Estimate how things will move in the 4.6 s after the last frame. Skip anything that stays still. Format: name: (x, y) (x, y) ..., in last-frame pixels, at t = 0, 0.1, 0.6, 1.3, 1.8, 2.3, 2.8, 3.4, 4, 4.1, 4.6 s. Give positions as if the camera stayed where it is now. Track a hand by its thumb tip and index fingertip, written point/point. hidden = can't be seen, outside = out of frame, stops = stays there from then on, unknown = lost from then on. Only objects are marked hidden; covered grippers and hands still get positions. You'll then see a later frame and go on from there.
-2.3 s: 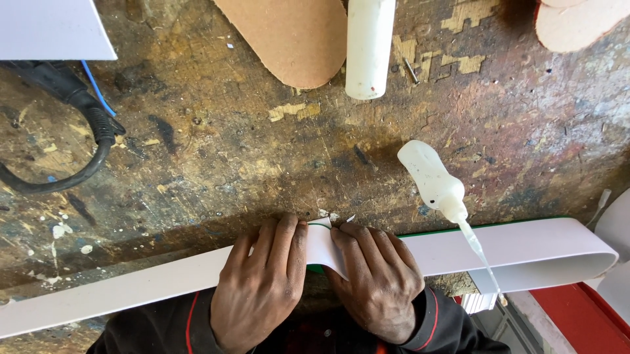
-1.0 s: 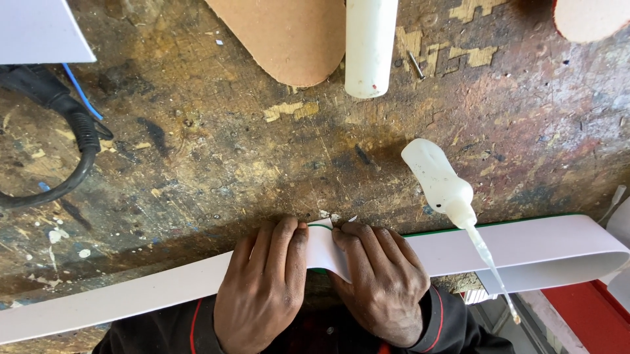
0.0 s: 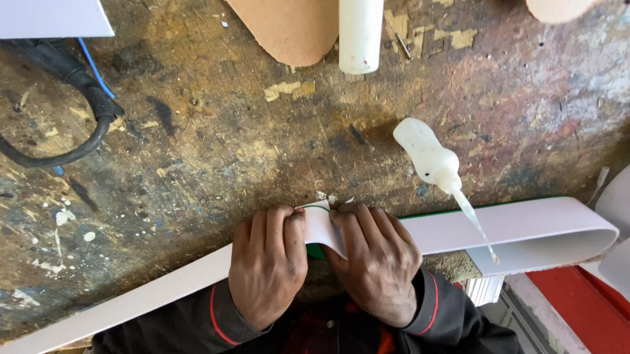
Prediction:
green acrylic letter with white side strip: (418, 234) (424, 238) (430, 258) (449, 238) (373, 235) (375, 217) (375, 272) (291, 346) (305, 331) (301, 329) (272, 313)
left hand: (303, 212)/(296, 228) (305, 216)/(295, 227) (288, 228)/(290, 216) (281, 211)/(260, 207) (268, 221)/(261, 217) (284, 186)/(267, 183) (250, 224)/(230, 194) (279, 251)/(261, 255) (323, 234)/(328, 216) (303, 229)/(326, 202) outside/(247, 323)
right hand: (315, 240)/(337, 219) (316, 237)/(338, 223) (335, 234)/(347, 233) (329, 223)/(344, 209) (322, 200)/(342, 184) (327, 193)/(353, 166) (326, 323)/(322, 256) outside/(332, 347) (357, 322)/(350, 300) (351, 324)/(349, 298) (341, 299)/(314, 239)

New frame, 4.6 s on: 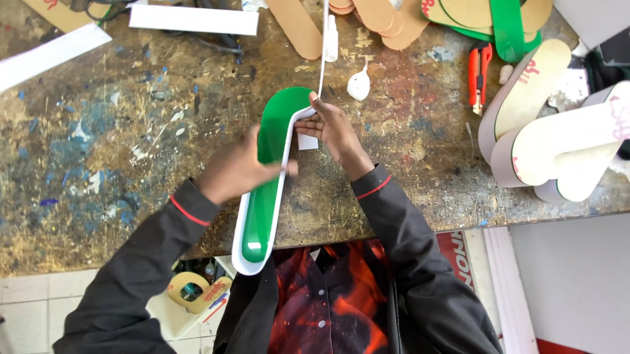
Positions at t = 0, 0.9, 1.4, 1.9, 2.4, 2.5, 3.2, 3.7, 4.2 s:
green acrylic letter with white side strip: (268, 172) (253, 173) (254, 162) (274, 152) (261, 169) (264, 163) (269, 185) (272, 178) (278, 167)
black power tool with cord: (226, 43) (226, 43) (240, 37) hidden hidden hidden hidden hidden hidden
white rectangular board: (194, 20) (194, 20) (194, 20) outside stops
left hand: (297, 167)/(258, 130) (264, 197)/(259, 143) (239, 29)/(244, 22) outside (305, 82)/(338, 74) (293, 82)/(342, 74) (306, 110)/(305, 89) (298, 124)/(294, 106) (288, 121)/(284, 118)
right hand: (312, 93)/(303, 108) (304, 128)/(328, 110) (305, 133)/(325, 107) (307, 136)/(328, 109) (306, 141)/(324, 119) (306, 141)/(322, 118) (315, 152)/(324, 131) (311, 154)/(321, 138) (313, 148)/(319, 135)

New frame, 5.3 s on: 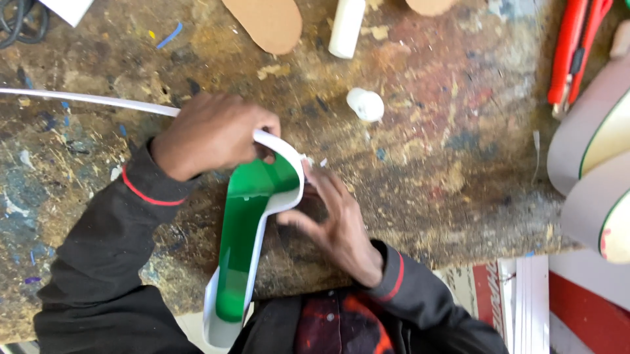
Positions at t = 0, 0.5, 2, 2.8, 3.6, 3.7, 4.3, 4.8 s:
green acrylic letter with white side strip: (241, 236) (237, 241) (280, 210) (287, 184) (265, 193) (268, 195) (275, 191) (274, 184)
small white square piece: hidden (302, 177) (427, 148) stops
left hand: (257, 159)/(265, 148) (259, 167)/(262, 145) (296, 147)/(290, 119) (284, 134)/(288, 127) (264, 121)/(261, 105) (208, 102)/(204, 94) (208, 137)/(166, 127) (256, 148)/(244, 139)
right hand: (283, 217)/(304, 165) (285, 199)/(290, 157) (324, 180)/(329, 148) (324, 164)/(328, 144) (328, 154)/(325, 155) (329, 154)/(325, 157) (326, 156)/(327, 155) (315, 165)/(323, 158)

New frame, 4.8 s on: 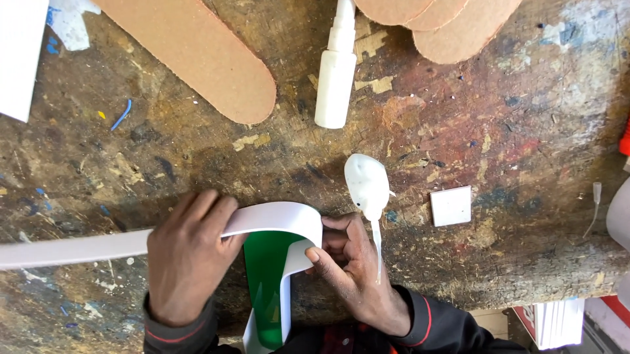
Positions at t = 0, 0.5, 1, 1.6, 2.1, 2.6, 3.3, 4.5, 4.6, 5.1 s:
green acrylic letter with white side strip: (268, 275) (268, 274) (265, 277) (260, 280) (262, 277) (261, 280) (258, 279) (269, 300) (268, 295) (276, 295)
white glue bottle with long thin nozzle: (367, 184) (367, 184) (367, 184) (367, 184) (367, 184) (367, 184) (367, 184) (380, 307) (394, 342) (309, 310)
left hand: (246, 219)/(229, 218) (260, 215)/(252, 207) (265, 212)/(259, 210) (266, 208)/(262, 210) (265, 209)/(264, 211) (256, 217)/(269, 205) (261, 213)/(269, 204) (265, 210)/(267, 199) (264, 209)/(266, 198) (274, 204)/(276, 200)
right hand: (312, 254)/(323, 229) (313, 253)/(318, 226) (310, 251)/(318, 224) (312, 252)/(319, 222) (315, 252)/(321, 221) (314, 251)/(320, 221) (314, 253)/(319, 222) (330, 338)/(371, 317) outside/(374, 348) (268, 330)/(271, 324)

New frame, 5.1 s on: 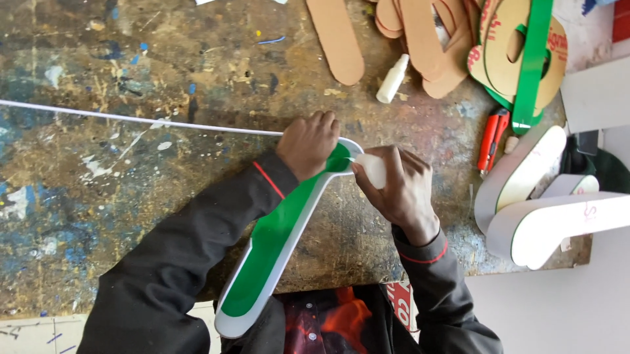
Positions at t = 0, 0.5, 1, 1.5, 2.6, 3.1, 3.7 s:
green acrylic letter with white side strip: (278, 231) (276, 234) (276, 234) (275, 233) (275, 228) (286, 222) (332, 174)
white glue bottle with long thin nozzle: (373, 170) (368, 192) (368, 188) (359, 184) (370, 193) (411, 137) (408, 142)
left hand: (321, 143)/(330, 135) (319, 141)/(328, 135) (320, 141)/(329, 136) (324, 137)/(330, 134) (314, 140)/(330, 130) (313, 143)/(328, 130) (332, 134)/(328, 136)
right hand: (354, 167)/(370, 151) (351, 182)/(361, 174) (353, 177)/(365, 170) (345, 174)/(358, 167) (360, 186)/(374, 179) (407, 137)/(433, 130) (370, 156)/(360, 153)

